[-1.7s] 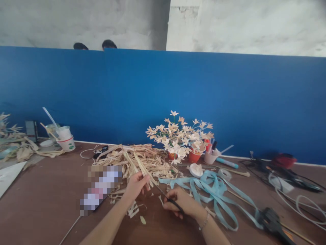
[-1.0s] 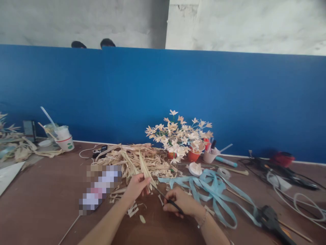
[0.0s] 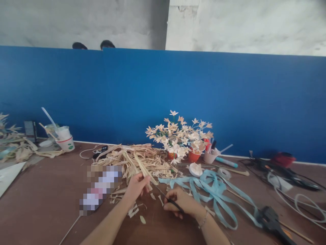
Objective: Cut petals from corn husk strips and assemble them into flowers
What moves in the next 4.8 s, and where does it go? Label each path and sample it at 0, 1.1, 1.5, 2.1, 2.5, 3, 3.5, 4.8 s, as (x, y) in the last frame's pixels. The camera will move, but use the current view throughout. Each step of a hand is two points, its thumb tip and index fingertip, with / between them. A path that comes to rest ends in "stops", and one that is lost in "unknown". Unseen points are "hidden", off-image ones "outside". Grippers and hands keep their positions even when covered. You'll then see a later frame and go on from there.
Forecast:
black-handled scissors: (168, 199) (166, 185) (166, 186) (160, 195) (160, 194) (167, 186) (168, 186) (161, 197)
pale corn husk strip: (145, 171) (146, 180) (142, 178) (142, 178) (142, 176) (146, 180) (145, 177) (140, 170)
left hand: (151, 176)/(148, 182) (158, 184)/(156, 188) (152, 178)/(151, 182) (151, 178)/(150, 180) (150, 176)/(149, 179) (160, 188)/(160, 188) (158, 184)/(157, 185) (150, 175)/(147, 180)
right hand: (164, 208)/(165, 207) (159, 185)/(160, 191) (159, 187)/(160, 192) (151, 193)/(156, 198) (151, 193)/(157, 199) (158, 185)/(160, 191) (160, 185)/(162, 190) (152, 198)/(155, 202)

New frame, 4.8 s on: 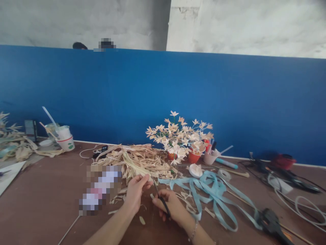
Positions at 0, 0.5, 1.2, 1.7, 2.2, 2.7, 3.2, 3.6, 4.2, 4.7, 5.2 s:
black-handled scissors: (160, 197) (160, 196) (161, 197) (161, 198) (162, 201) (162, 202) (162, 204) (162, 204) (162, 202) (162, 200) (162, 198)
pale corn husk strip: (140, 170) (139, 170) (141, 168) (144, 169) (147, 171) (144, 170) (144, 170) (144, 170) (143, 169) (141, 169) (139, 170)
right hand: (152, 199)/(155, 202) (151, 199)/(156, 203) (152, 200)/(157, 205) (154, 204)/(159, 207) (158, 208)/(161, 210) (158, 211)/(160, 211) (158, 212)/(160, 213) (158, 211)/(160, 213) (157, 208)/(159, 210) (157, 206)/(159, 209) (155, 205)/(158, 205)

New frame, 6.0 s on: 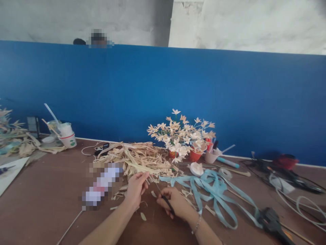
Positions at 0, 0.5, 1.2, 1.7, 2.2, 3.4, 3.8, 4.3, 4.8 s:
black-handled scissors: (162, 196) (166, 191) (167, 186) (167, 187) (161, 195) (164, 188) (166, 186) (159, 195) (158, 195)
pale corn husk strip: (140, 168) (140, 166) (150, 176) (148, 178) (140, 175) (147, 176) (150, 175) (139, 167) (139, 167)
left hand: (150, 172)/(149, 178) (147, 170)/(146, 176) (160, 187)/(158, 191) (161, 187)/(160, 192) (148, 171)/(148, 175) (160, 183)/(158, 192) (160, 181)/(157, 188) (148, 171)/(146, 179) (150, 172)/(148, 180)
right hand: (156, 202)/(159, 202) (159, 195)/(162, 197) (161, 189)/(163, 193) (161, 191)/(163, 194) (153, 198)/(157, 197) (157, 187)/(159, 191) (159, 187)/(161, 192) (151, 200)/(154, 201) (150, 198)/(154, 201)

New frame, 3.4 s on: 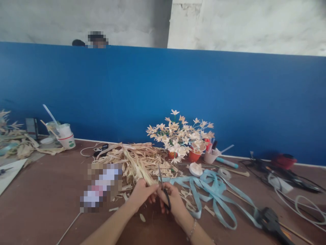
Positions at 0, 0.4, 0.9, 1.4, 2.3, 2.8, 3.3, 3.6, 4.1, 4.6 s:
black-handled scissors: (163, 189) (165, 186) (158, 196) (158, 195) (159, 196) (159, 197) (160, 199) (160, 201) (161, 202) (161, 204)
pale corn husk strip: (146, 176) (149, 176) (138, 168) (138, 168) (139, 167) (140, 168) (142, 169) (142, 170) (144, 171) (142, 169)
left hand: (160, 183)/(157, 193) (159, 182)/(156, 188) (148, 172)/(145, 180) (150, 172)/(147, 180) (148, 169)/(145, 177) (147, 168)/(144, 176) (149, 170)/(146, 176) (149, 172)/(146, 177) (149, 174)/(147, 179) (147, 172)/(145, 176)
right hand: (156, 187)/(158, 192) (159, 188)/(160, 193) (150, 201)/(153, 201) (149, 198)/(153, 202) (150, 199)/(157, 203) (152, 202)/(156, 205) (153, 206)/(158, 208) (154, 207)/(158, 209) (156, 209)/(161, 211) (156, 213)/(159, 212)

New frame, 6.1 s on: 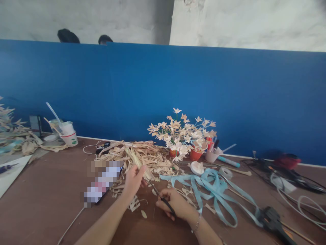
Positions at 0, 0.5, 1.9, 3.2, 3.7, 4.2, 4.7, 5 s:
black-handled scissors: (161, 198) (160, 196) (159, 195) (165, 194) (169, 184) (169, 184) (159, 194) (160, 190)
pale corn husk strip: (141, 166) (140, 166) (139, 167) (138, 166) (151, 176) (143, 170) (139, 172) (142, 176)
left hand: (146, 167)/(144, 172) (146, 166)/(145, 171) (146, 168)/(145, 176) (146, 166)/(146, 173) (159, 179)/(157, 187) (152, 171)/(149, 175) (148, 169)/(146, 176) (153, 173)/(151, 183)
right hand: (156, 205)/(159, 205) (154, 203)/(157, 203) (153, 201)/(157, 201) (158, 199)/(161, 199) (160, 185)/(164, 189) (161, 185)/(162, 188) (150, 199)/(154, 199) (152, 192)/(154, 194)

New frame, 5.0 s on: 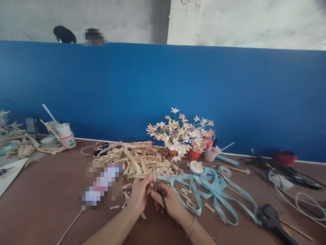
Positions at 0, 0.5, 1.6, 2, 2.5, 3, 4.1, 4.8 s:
black-handled scissors: (159, 191) (160, 190) (169, 182) (167, 183) (160, 194) (160, 193) (162, 194) (163, 197)
pale corn husk strip: (141, 176) (141, 176) (149, 175) (146, 174) (140, 170) (140, 170) (141, 169) (142, 171)
left hand: (152, 173)/(150, 183) (153, 174)/(151, 178) (161, 182)/(160, 183) (154, 173)/(152, 180) (148, 169)/(147, 177) (148, 168)/(147, 176) (150, 168)/(151, 173) (149, 170)/(151, 174)
right hand: (151, 192)/(154, 194) (150, 190)/(155, 196) (161, 182)/(163, 187) (160, 185)/(162, 190) (152, 198)/(155, 199) (152, 195)/(157, 199) (155, 199)/(160, 201) (157, 201)/(161, 204)

